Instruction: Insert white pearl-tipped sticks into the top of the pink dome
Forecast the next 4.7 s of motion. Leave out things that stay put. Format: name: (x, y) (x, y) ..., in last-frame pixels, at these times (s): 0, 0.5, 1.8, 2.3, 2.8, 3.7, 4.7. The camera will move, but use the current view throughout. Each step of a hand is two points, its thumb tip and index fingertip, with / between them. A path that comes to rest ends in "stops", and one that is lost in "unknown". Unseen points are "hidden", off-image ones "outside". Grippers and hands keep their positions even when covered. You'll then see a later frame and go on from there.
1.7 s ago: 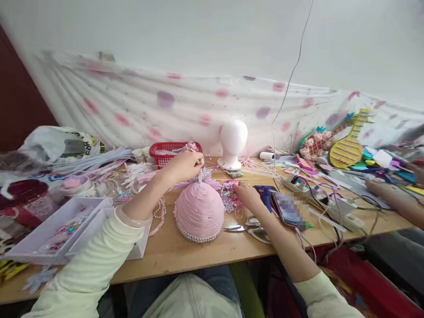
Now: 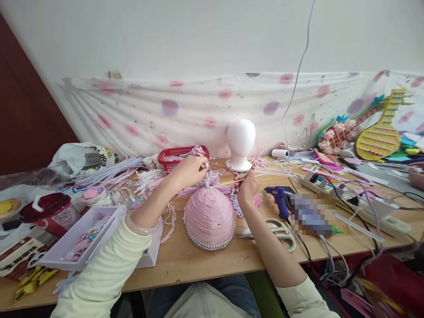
white pearl-tipped stick: (207, 174) (206, 173) (208, 170) (205, 178) (203, 175) (194, 179) (203, 172)
left hand: (203, 169)/(207, 175) (206, 171)/(208, 176) (205, 166)/(208, 171) (209, 181)/(210, 178) (212, 179)/(207, 173) (203, 179)/(208, 181) (209, 180)/(207, 183)
right hand: (252, 169)/(240, 179) (249, 166)/(238, 180) (248, 169)/(237, 182) (248, 169)/(236, 182) (252, 170)/(237, 181) (240, 171)/(235, 184) (242, 172)/(233, 183)

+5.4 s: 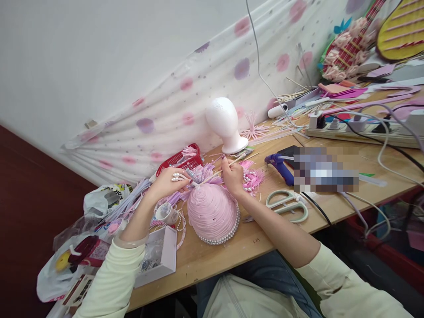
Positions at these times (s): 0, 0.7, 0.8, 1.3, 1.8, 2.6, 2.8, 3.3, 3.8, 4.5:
left hand: (191, 181)/(192, 183) (185, 176)/(191, 179) (184, 176)/(191, 176) (193, 215)/(200, 212) (215, 216)/(216, 201) (214, 215)/(218, 203) (214, 215)/(217, 203) (216, 220)/(219, 204) (183, 162)/(197, 156) (181, 171)/(187, 169)
right hand: (224, 157)/(220, 171) (225, 158)/(222, 170) (224, 158)/(223, 171) (224, 159)/(224, 171) (223, 154)/(226, 167) (228, 152)/(231, 165) (226, 155)/(228, 167) (235, 144)/(238, 159) (227, 150)/(231, 162) (223, 152)/(227, 163)

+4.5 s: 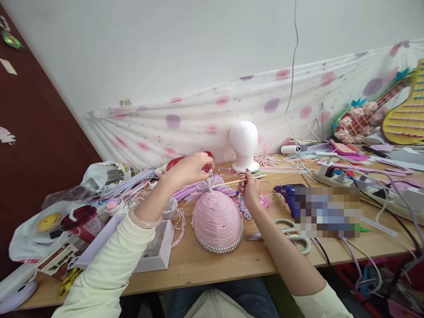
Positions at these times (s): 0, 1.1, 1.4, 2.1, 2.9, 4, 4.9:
thin wooden stick: (240, 180) (242, 180) (243, 180) (244, 181) (242, 185) (246, 192) (242, 192)
white pearl-tipped stick: (209, 179) (207, 186) (208, 191) (204, 183) (208, 183) (207, 183) (202, 193)
left hand: (208, 172)/(213, 172) (207, 189)/(212, 191) (209, 192)/(215, 191) (209, 189)/(212, 179) (211, 188)/(213, 184) (208, 188)/(210, 188) (212, 188)/(216, 183)
right hand: (245, 169)/(245, 179) (248, 168)/(242, 179) (248, 168)/(242, 181) (248, 170)/(241, 183) (246, 175)/(240, 188) (239, 183)/(235, 195) (237, 182)/(235, 195)

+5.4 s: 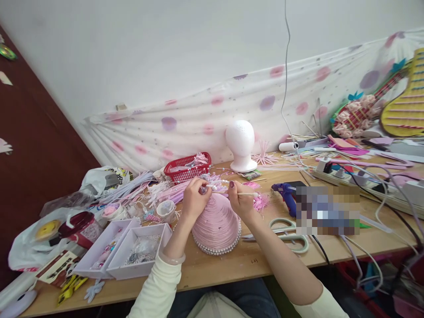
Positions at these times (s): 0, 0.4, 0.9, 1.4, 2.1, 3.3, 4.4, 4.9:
thin wooden stick: (237, 193) (235, 193) (236, 192) (244, 185) (243, 180) (248, 180) (246, 184) (246, 185)
white pearl-tipped stick: (203, 188) (204, 190) (194, 192) (193, 196) (201, 191) (203, 184) (203, 186) (203, 188)
right hand: (231, 183)/(229, 196) (230, 184)/(229, 196) (232, 182)/(230, 195) (237, 175)/(236, 190) (238, 170)/(233, 182) (253, 167)/(249, 168) (244, 174)/(244, 167) (244, 176)/(241, 167)

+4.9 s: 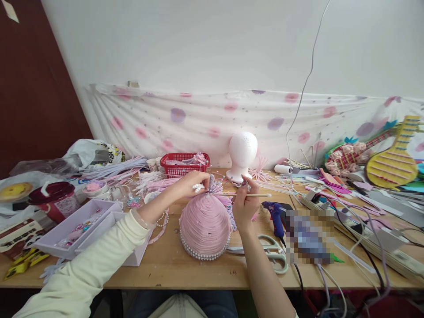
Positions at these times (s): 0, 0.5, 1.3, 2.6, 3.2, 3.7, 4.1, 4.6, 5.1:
white pearl-tipped stick: (199, 187) (198, 189) (201, 187) (201, 186) (202, 185) (201, 185) (201, 184) (202, 185) (209, 186)
right hand: (243, 186)/(242, 177) (243, 186)/(241, 177) (243, 186)/(240, 178) (244, 185)/(242, 177) (246, 183)/(245, 174) (252, 184)/(251, 175) (243, 185)/(243, 176) (245, 186)/(245, 178) (253, 188)/(251, 181)

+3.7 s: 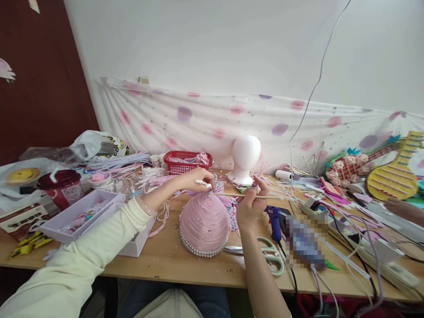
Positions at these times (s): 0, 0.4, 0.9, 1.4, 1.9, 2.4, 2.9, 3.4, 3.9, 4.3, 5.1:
white pearl-tipped stick: (203, 183) (204, 183) (204, 183) (211, 185) (211, 181) (211, 179) (211, 179) (211, 182) (212, 196) (214, 196) (208, 181)
left hand: (207, 189)/(212, 191) (207, 190)/(212, 192) (208, 190)/(213, 192) (210, 190)/(215, 190) (212, 186)/(212, 189) (211, 186)/(215, 189) (211, 186)/(215, 189) (210, 185)/(215, 186) (201, 189)/(214, 187) (209, 195)/(222, 191) (211, 182)/(216, 183)
right hand: (254, 185)/(253, 177) (245, 186)/(245, 177) (247, 188)/(247, 180) (255, 189)/(254, 183) (249, 189)/(248, 182) (250, 189)/(250, 183) (247, 188)/(246, 183) (258, 189)/(258, 187) (252, 190)/(253, 186) (250, 188)/(250, 184) (243, 187)/(242, 186)

